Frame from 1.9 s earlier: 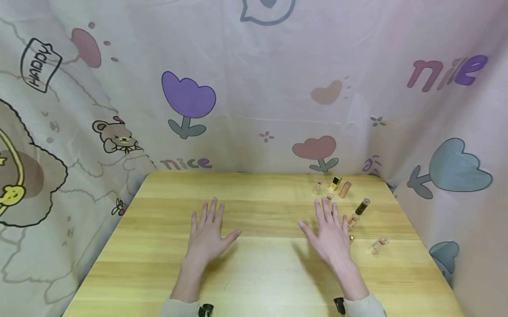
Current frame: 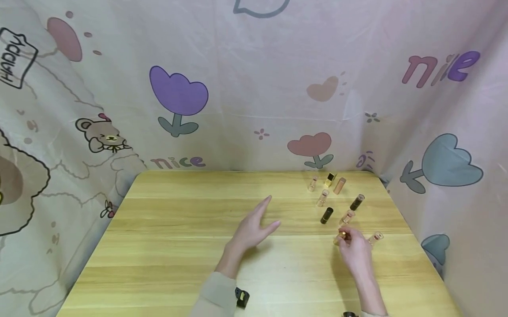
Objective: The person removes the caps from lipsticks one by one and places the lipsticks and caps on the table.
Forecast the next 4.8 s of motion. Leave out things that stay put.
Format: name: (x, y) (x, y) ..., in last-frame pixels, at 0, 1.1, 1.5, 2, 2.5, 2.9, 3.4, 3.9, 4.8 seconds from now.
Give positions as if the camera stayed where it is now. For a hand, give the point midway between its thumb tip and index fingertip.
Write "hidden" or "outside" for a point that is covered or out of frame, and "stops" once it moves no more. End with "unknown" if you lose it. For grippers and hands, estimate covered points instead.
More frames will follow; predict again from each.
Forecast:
gold lipstick: (338, 240) (310, 220) (299, 216) (296, 215) (291, 215) (278, 208) (259, 195) (248, 177) (244, 173)
gold lipstick cap: (344, 235) (319, 214) (310, 210) (309, 210) (315, 206) (310, 201) (289, 187) (276, 176) (271, 172)
left hand: (271, 210) (302, 215) (299, 218) (297, 218) (289, 219) (276, 212) (257, 198) (245, 180) (240, 175)
right hand: (337, 236) (312, 213) (304, 210) (302, 210) (310, 205) (304, 201) (283, 188) (270, 177) (267, 174)

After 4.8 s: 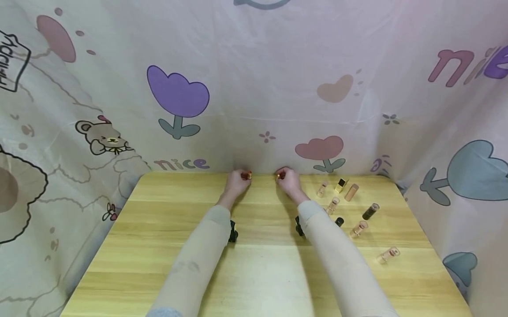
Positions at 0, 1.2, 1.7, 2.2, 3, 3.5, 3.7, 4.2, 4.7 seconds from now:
black and gold lipstick: (335, 229) (335, 229) (335, 229) (335, 229) (333, 230) (334, 230) (332, 229) (325, 217) (314, 209)
black lipstick cap: (340, 221) (340, 221) (340, 221) (339, 222) (338, 223) (340, 222) (338, 221) (334, 212) (323, 203)
right hand: (273, 178) (285, 171) (308, 182) (329, 197) (336, 220) (334, 222) (332, 220) (327, 211) (317, 202)

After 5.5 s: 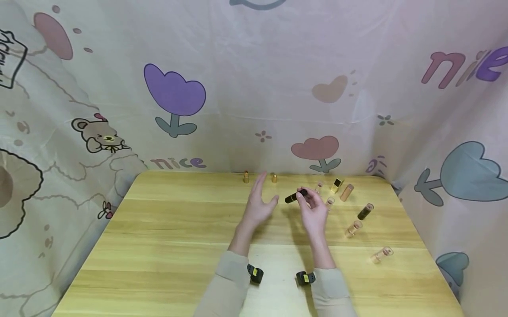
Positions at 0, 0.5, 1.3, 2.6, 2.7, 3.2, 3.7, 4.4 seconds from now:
black and gold lipstick: (290, 199) (283, 198) (277, 201) (272, 205) (270, 207) (265, 206) (255, 204) (249, 190)
black lipstick cap: (300, 194) (294, 193) (289, 196) (284, 201) (283, 202) (280, 202) (306, 194) (292, 186)
left hand: (267, 184) (280, 196) (277, 202) (271, 207) (269, 209) (268, 211) (255, 207) (248, 193)
right hand: (296, 192) (290, 190) (286, 194) (284, 198) (283, 199) (275, 201) (300, 191) (286, 184)

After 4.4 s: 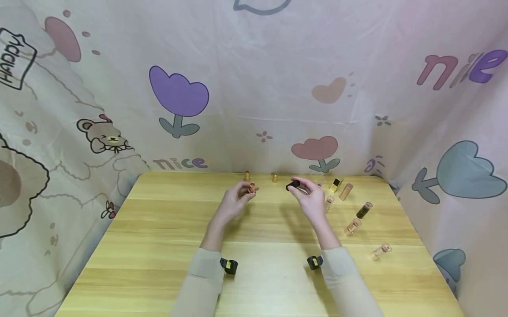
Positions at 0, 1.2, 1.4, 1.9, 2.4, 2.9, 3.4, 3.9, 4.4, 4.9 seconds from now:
black lipstick cap: (293, 185) (278, 186) stops
right hand: (286, 183) (271, 188) (270, 188) (272, 187) (284, 174) (313, 175) (328, 190) (325, 199) (325, 198) (321, 196)

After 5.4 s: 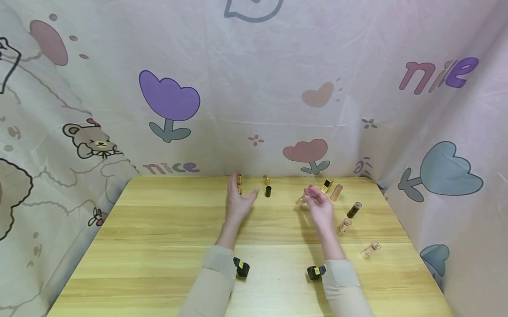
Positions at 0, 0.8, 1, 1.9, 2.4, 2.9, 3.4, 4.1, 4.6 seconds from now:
rose-gold and silver lipstick: (302, 201) (284, 199) (283, 199) (276, 202) (273, 198) (259, 194) (248, 195) (238, 202) (238, 204)
clear lipstick cap: (309, 194) (292, 194) (291, 193) (289, 194) (304, 189) (306, 188) (291, 188) (273, 199) (270, 204)
left hand: (241, 181) (273, 191) (277, 194) (277, 201) (269, 201) (253, 198) (244, 199) (234, 205) (234, 208)
right hand: (303, 193) (292, 190) (290, 190) (288, 191) (303, 187) (307, 185) (284, 186) (266, 198) (263, 205)

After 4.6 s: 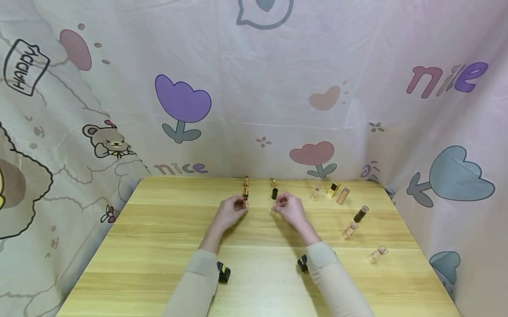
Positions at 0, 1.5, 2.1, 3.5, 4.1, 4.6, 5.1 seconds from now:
rose-gold lipstick: hidden hidden (315, 195) (309, 200) (301, 196) (291, 195) (284, 198)
clear lipstick cap: hidden hidden (318, 189) (314, 193) (308, 193) (298, 192) (293, 194)
left hand: (241, 208) (242, 208) (241, 208) (239, 191) (257, 186) (273, 191) (278, 198)
right hand: (270, 206) (307, 184) (316, 188) (311, 191) (307, 188) (298, 187) (291, 190)

